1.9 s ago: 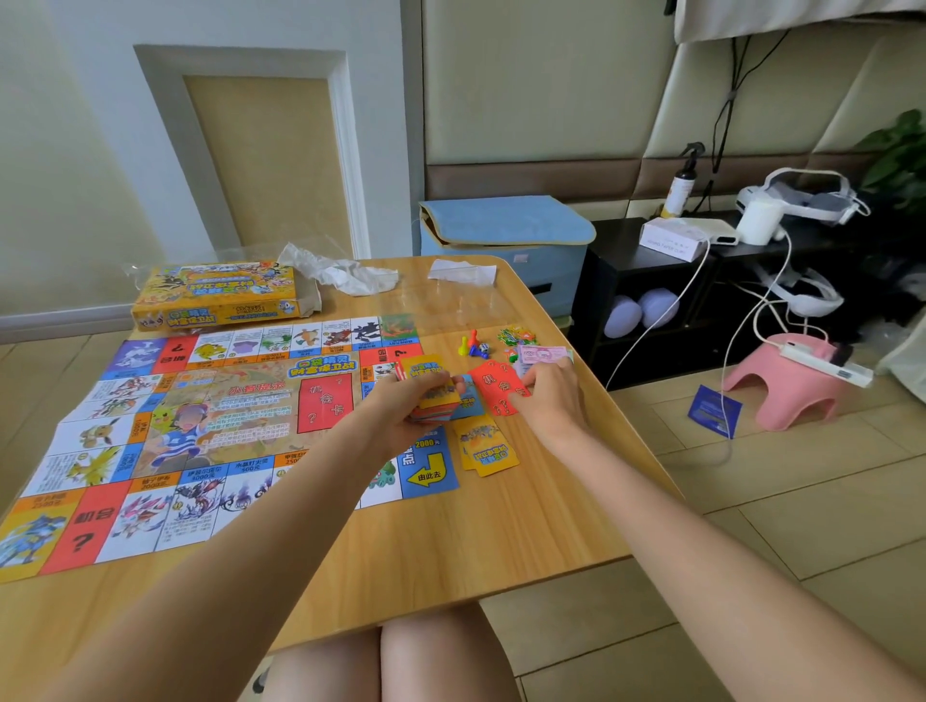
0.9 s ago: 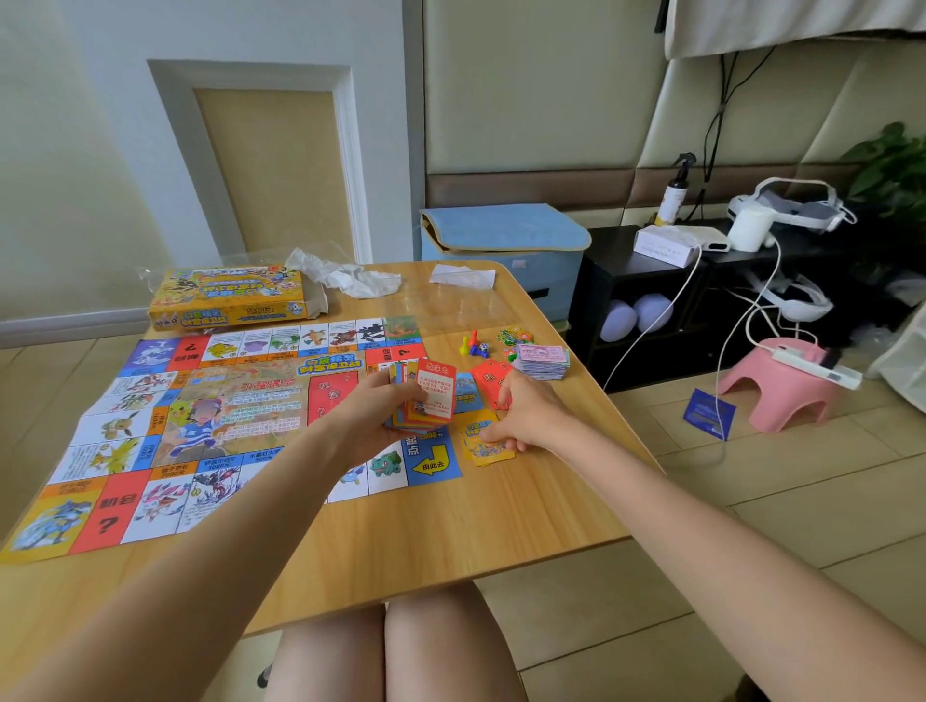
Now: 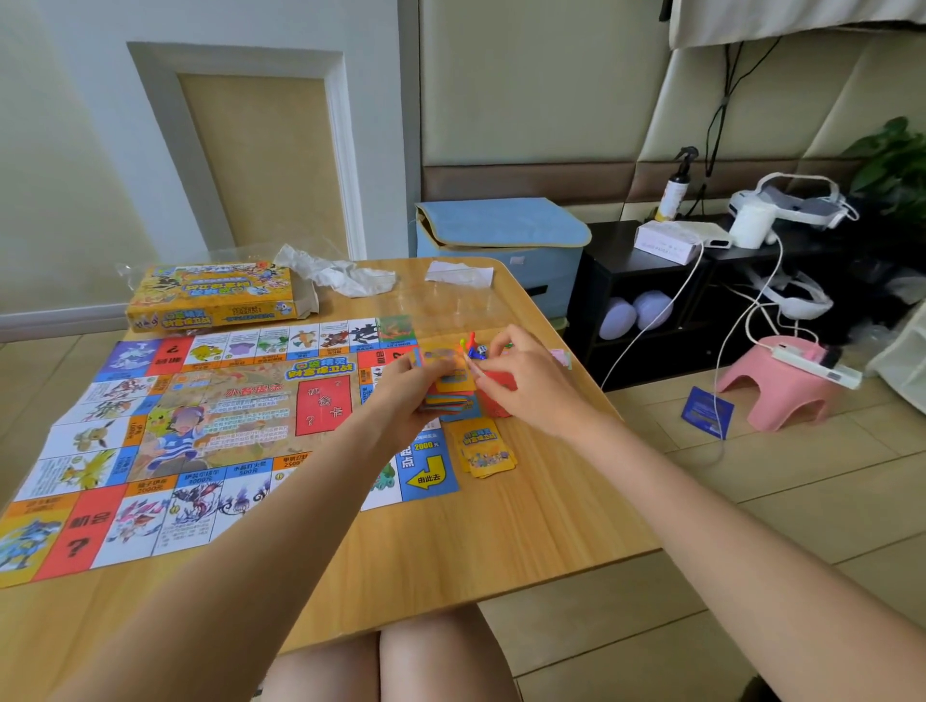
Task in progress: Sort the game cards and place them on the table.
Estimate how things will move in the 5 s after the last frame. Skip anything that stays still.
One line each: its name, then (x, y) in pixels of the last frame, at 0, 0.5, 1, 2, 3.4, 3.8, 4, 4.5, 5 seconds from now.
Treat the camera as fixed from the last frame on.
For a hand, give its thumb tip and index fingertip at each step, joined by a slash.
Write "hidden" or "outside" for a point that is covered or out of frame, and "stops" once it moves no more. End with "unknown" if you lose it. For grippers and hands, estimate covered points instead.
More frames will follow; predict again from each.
stack of mixed game cards: (447, 388) (443, 388) (436, 394) (410, 417) (414, 407) (442, 390) (428, 395) (438, 402) (432, 405)
red game card: (475, 350) (492, 361) (494, 386) (492, 409) (492, 409) (492, 409) hidden hidden hidden
yellow game card: (449, 371) (441, 373) (434, 379) (478, 441) (481, 449) stops
red game card: hidden hidden hidden (405, 411) (458, 386) (464, 370) (494, 389) (494, 389) hidden
blue game card: hidden hidden hidden hidden (414, 390) (434, 377) (427, 384) (436, 391) (458, 389)
left hand: (458, 357)/(457, 361) (459, 365)/(459, 367) (453, 368)/(450, 375) (419, 403)/(420, 386) (437, 384)/(437, 392) (459, 369)/(452, 366) (445, 369)/(438, 379) (449, 368)/(454, 386) (449, 392)/(455, 378)
right hand: (475, 374)/(473, 373) (496, 378)/(499, 357) (501, 400)/(512, 387) (479, 441)/(495, 439) (488, 367)/(464, 363) (481, 368)/(491, 356) (514, 386)/(520, 380) (516, 384)/(519, 390) (460, 384)/(472, 383)

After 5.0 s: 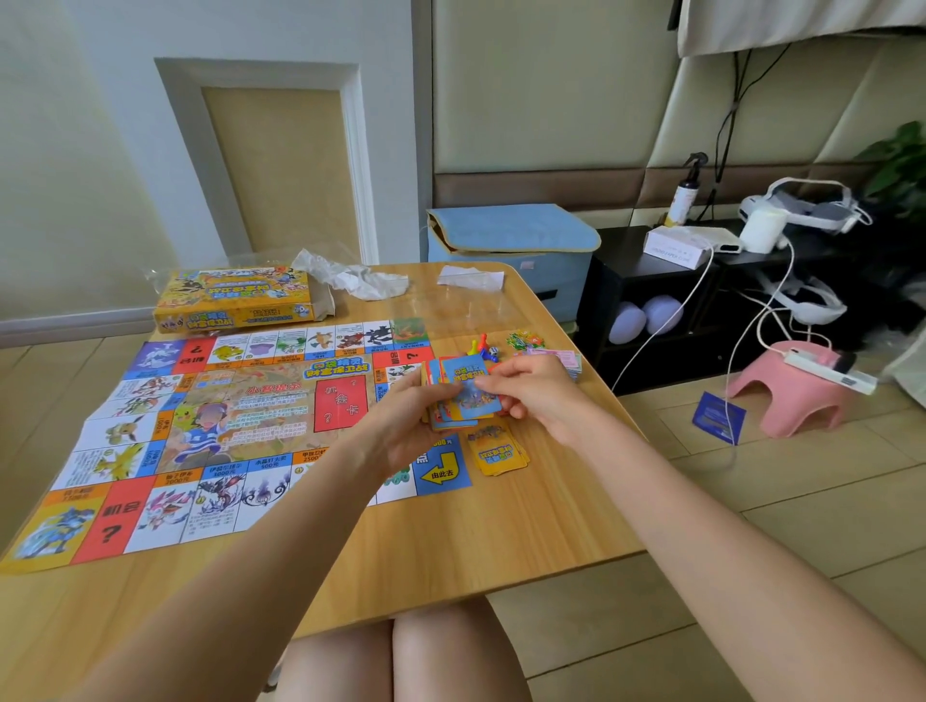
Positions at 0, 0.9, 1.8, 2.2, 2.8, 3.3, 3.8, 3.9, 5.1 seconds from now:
stack of mixed game cards: (446, 402) (418, 397) (435, 407) (447, 404) (460, 393) (461, 378) (477, 363) (477, 363) (461, 363)
yellow game card: hidden (423, 390) (496, 449) stops
red game card: hidden hidden (451, 399) (509, 372) (487, 367) (507, 387) (509, 391) (509, 391) (497, 376)
blue game card: hidden hidden hidden (453, 394) (459, 384) (461, 368) (482, 355) (482, 354) (467, 352)
left hand: (462, 390)/(468, 376) (425, 389)/(422, 373) (445, 395)/(441, 389) (451, 384)/(457, 383) (462, 374)/(467, 371) (463, 362)/(465, 359) (478, 357)/(486, 351) (479, 355)/(487, 351) (470, 353)/(476, 357)
right hand: (473, 382)/(484, 382) (467, 386)/(478, 378) (494, 446)/(515, 423) (511, 371)/(515, 368) (501, 381)/(498, 366) (518, 393)/(530, 386) (505, 414)/(515, 383) (502, 418)/(511, 384) (494, 368)/(512, 362)

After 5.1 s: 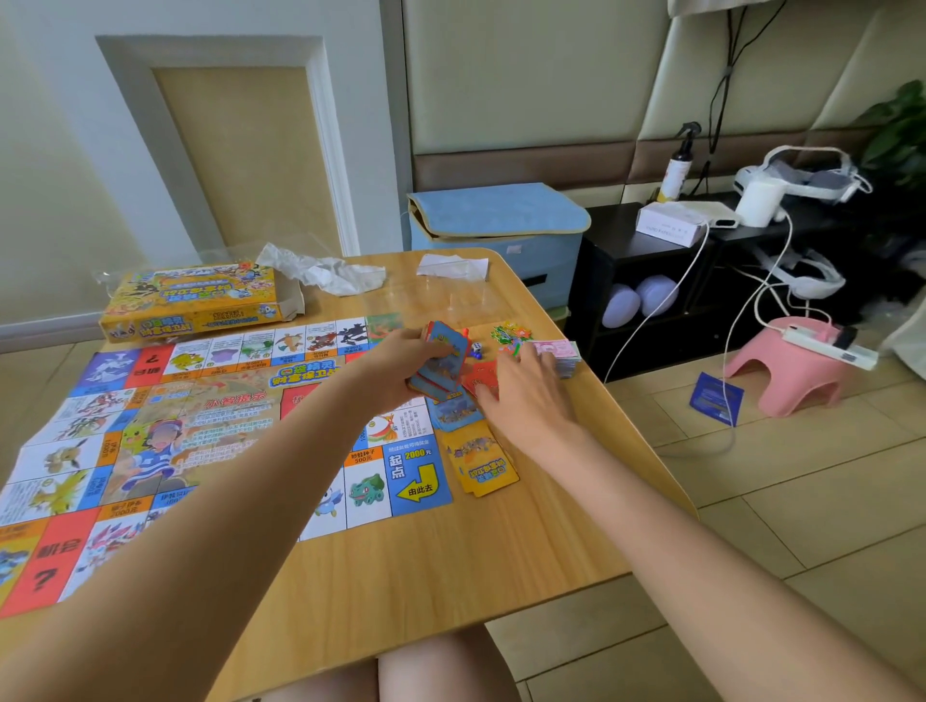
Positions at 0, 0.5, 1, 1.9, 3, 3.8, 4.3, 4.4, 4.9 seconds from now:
stack of mixed game cards: (438, 365) (407, 375) (385, 402) (412, 379) (433, 391) (455, 388) (400, 385) (395, 383) (404, 372)
red game card: (479, 376) (493, 394) (493, 394) (493, 394) hidden hidden hidden hidden hidden
blue game card: (444, 353) (482, 345) (437, 407) (447, 414) stops
red game card: hidden (396, 377) (357, 402) (435, 359) (474, 384) (490, 383) (470, 404) stops
blue game card: hidden hidden hidden (415, 373) (435, 385) (456, 384) (403, 381) (398, 379) (464, 340)
left hand: (448, 352)/(455, 357) (411, 367)/(422, 357) (391, 390)/(392, 383) (420, 355)/(428, 344) (432, 354)/(450, 351) (459, 352)/(477, 354) (409, 351)/(425, 346) (399, 355)/(422, 345) (405, 355)/(412, 335)
right hand: (475, 369)/(495, 360) (484, 350)/(485, 339) (446, 403)/(455, 387) (464, 351)/(466, 346) (484, 386)/(497, 351) (484, 396)/(506, 376) (465, 400)/(447, 410) (464, 396)/(445, 405) (457, 352)/(461, 357)

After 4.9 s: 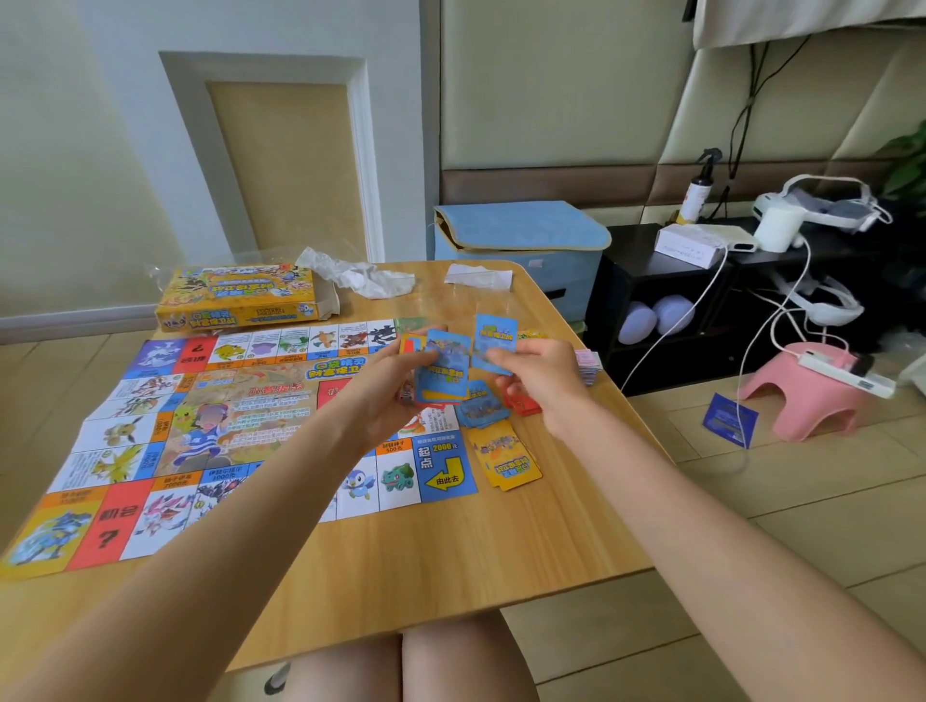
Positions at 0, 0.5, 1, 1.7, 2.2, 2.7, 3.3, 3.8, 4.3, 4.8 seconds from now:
stack of mixed game cards: (438, 371) (423, 388) (415, 389) (438, 400) (437, 434) (440, 395) (417, 378) (448, 374) (450, 371) (438, 373)
blue game card: (495, 343) (475, 401) hidden hidden hidden hidden hidden hidden hidden hidden
blue game card: (447, 363) (427, 381) (478, 392) (480, 402) (482, 411) (482, 411) (482, 411) hidden hidden hidden
yellow game card: hidden hidden (418, 386) (480, 393) (505, 459) stops
blue game card: hidden hidden hidden (438, 393) (443, 429) (496, 354) (480, 386) (482, 409) stops
red game card: hidden hidden hidden hidden hidden (444, 383) (423, 366) (464, 350) (480, 351) (514, 331)
left hand: (440, 355)/(447, 336) (428, 371)/(425, 361) (412, 369)/(409, 363) (454, 382)/(456, 379) (458, 410)/(456, 409) (450, 379)/(453, 374) (423, 367)/(432, 356) (457, 358)/(469, 349) (462, 357)/(467, 346) (450, 354)/(454, 341)
right hand: (487, 354)/(491, 360) (473, 385)/(491, 378) (480, 386)/(493, 382) (482, 391)/(487, 375) (500, 446)/(501, 419) (493, 360)/(491, 359) (481, 388)/(481, 362) (461, 353)/(470, 365) (481, 359)/(490, 351) (518, 333)/(517, 330)

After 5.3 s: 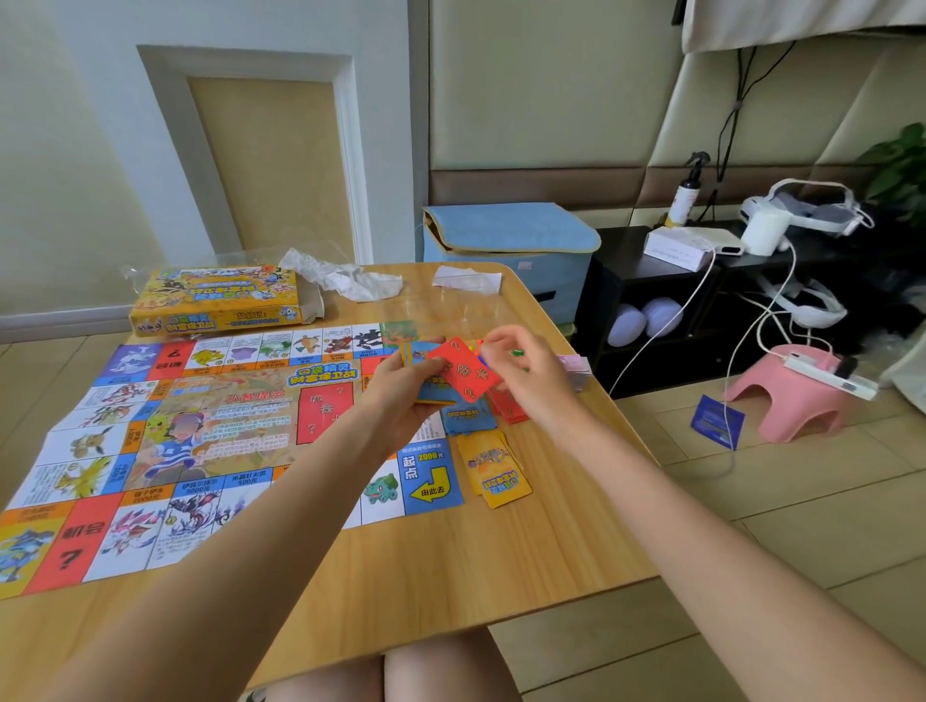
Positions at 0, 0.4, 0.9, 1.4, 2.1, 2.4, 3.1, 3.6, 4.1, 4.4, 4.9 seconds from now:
stack of mixed game cards: (433, 376) (444, 380) (455, 384) (433, 397) (384, 394) (389, 410) (444, 406) (421, 408) (447, 411) (433, 396) (445, 396)
red game card: (464, 369) (515, 382) (509, 390) (509, 395) (509, 404) (509, 404) (509, 404) (509, 404) (509, 404) (509, 404) hidden
blue game card: (430, 369) (447, 376) (463, 378) (457, 380) (468, 378) (454, 403) (460, 412) (466, 420) stops
yellow game card: hidden hidden hidden hidden (386, 388) (394, 404) (469, 384) (491, 458) (494, 466) stops
red game card: hidden hidden hidden hidden hidden hidden (438, 393) (428, 402) (480, 403) (500, 344) (508, 392)
left hand: (445, 357)/(450, 340) (457, 365)/(461, 358) (470, 368)/(473, 367) (439, 378)/(453, 371) (397, 368)/(405, 372) (407, 386)/(411, 390) (451, 389)/(473, 381) (433, 401)/(433, 393) (477, 391)/(474, 397) (445, 366)/(458, 379) (451, 362)/(465, 382)
right hand: (479, 359)/(481, 351) (532, 387)/(535, 381) (521, 380)/(532, 380) (465, 374)/(477, 370) (475, 375)/(483, 359) (460, 400)/(481, 388) (465, 381)/(480, 370) (487, 458)/(501, 448) (488, 376)/(491, 384) (520, 339)/(515, 345) (513, 406)/(521, 401)

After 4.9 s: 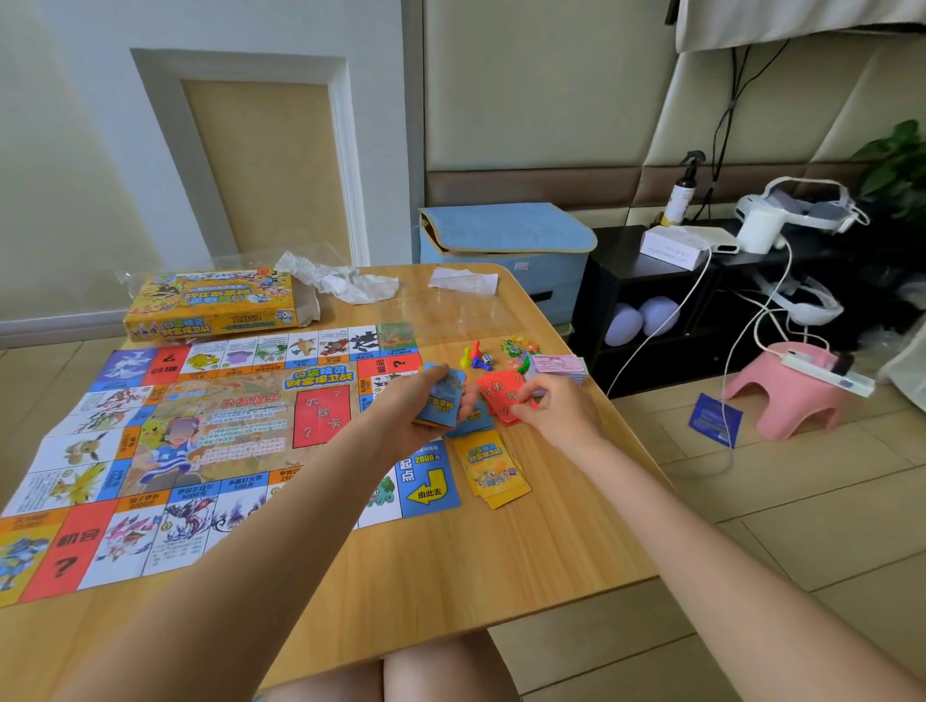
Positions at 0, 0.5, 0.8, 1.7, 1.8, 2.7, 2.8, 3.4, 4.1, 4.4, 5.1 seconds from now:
stack of mixed game cards: (441, 398) (429, 392) (393, 391) (420, 392) (420, 394) (445, 384) (437, 374) (430, 388) (411, 397) (426, 395) (424, 401)
blue game card: (443, 395) (459, 394) (465, 396) (468, 421) (468, 421) (468, 421) (468, 421) (468, 421) (468, 421) (468, 421) hidden
red game card: hidden (426, 389) (395, 388) (487, 324) (502, 343) hidden hidden hidden hidden hidden hidden
yellow game card: hidden hidden hidden (420, 388) (420, 391) (455, 385) (463, 376) (466, 385) (491, 468) stops
blue game card: hidden hidden hidden hidden hidden hidden hidden (431, 380) (422, 395) (454, 390) (466, 414)
left hand: (447, 364)/(462, 384) (452, 376)/(464, 373) (396, 382)/(414, 376) (430, 370)/(447, 379) (431, 373)/(448, 381) (450, 373)/(463, 370) (453, 366)/(463, 363) (448, 371)/(461, 372) (418, 398)/(423, 383) (446, 390)/(450, 384) (431, 387)/(432, 380)
right hand: (509, 408)/(518, 403) (460, 379)/(473, 384) (469, 382)/(478, 380) (523, 332)/(507, 335) (539, 331)/(521, 339) (470, 381)/(480, 396) (465, 385)/(478, 395) (472, 393)/(477, 386) (492, 468)/(513, 449) (462, 387)/(470, 387) (449, 378)/(459, 384)

